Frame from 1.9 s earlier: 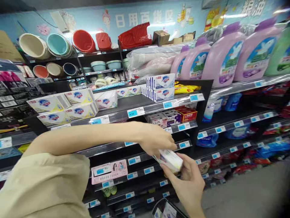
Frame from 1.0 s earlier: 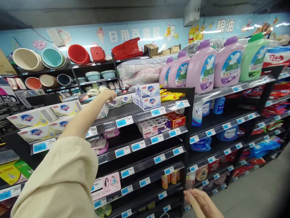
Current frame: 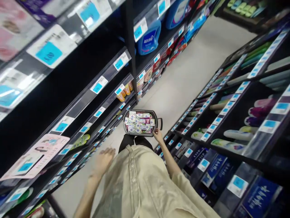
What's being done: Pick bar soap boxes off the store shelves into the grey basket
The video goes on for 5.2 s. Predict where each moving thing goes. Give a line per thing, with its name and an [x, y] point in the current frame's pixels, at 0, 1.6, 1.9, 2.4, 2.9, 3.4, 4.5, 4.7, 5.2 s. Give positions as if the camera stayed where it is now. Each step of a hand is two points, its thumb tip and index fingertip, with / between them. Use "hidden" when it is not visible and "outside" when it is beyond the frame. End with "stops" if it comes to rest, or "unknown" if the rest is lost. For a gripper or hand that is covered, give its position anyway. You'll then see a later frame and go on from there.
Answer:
white and lilac Safeguard soap box: hidden [134, 113] [133, 114] [134, 116] [136, 122] [139, 124] [143, 130] [141, 129] [142, 127]
right hand: [153, 132]/[154, 129] [135, 116]/[137, 112] [134, 116]/[137, 113] [134, 119]/[138, 114] [137, 125]/[139, 120] [138, 128]/[141, 124] [142, 131]/[144, 130] [141, 133]/[142, 128] [142, 127]/[142, 128]

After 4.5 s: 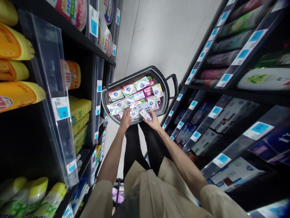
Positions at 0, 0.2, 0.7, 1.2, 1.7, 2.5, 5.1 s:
white and lilac Safeguard soap box: [145, 115] [142, 115] [142, 114] [141, 118] [129, 115] hidden hidden
white Safeguard soap box with green end: [142, 84] [142, 84] [142, 84] [142, 84] [142, 84] [137, 87] hidden
right hand: [144, 119]/[146, 112] [144, 121]/[143, 113] [142, 115]/[143, 113] [141, 118]/[142, 113] [127, 115]/[128, 114] [142, 91]/[137, 83] unknown

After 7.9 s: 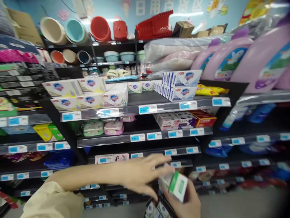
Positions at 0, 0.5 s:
white and green Safeguard soap box: [167, 181] [141, 161]
white Safeguard soap box with green end: [178, 185] [170, 160]
left hand: [157, 206]/[176, 169] [140, 176]/[140, 150]
right hand: [164, 184]/[175, 174] [159, 164]/[161, 154]

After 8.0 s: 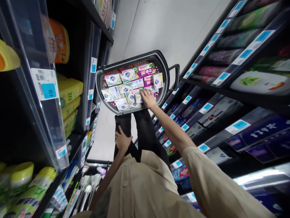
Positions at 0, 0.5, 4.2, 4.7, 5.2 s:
white and green Safeguard soap box: [146, 94] [155, 106] hidden hidden hidden
left hand: [130, 135]/[118, 126] [127, 125]/[127, 119] unknown
right hand: [144, 98]/[140, 93] [151, 110]/[157, 105] unknown

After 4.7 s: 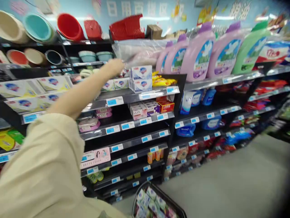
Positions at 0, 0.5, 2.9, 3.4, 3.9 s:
white and green Safeguard soap box: hidden [160, 189] [107, 82] hidden hidden
white and yellow-green soap box: hidden [166, 189] [164, 201] [162, 198] [160, 196]

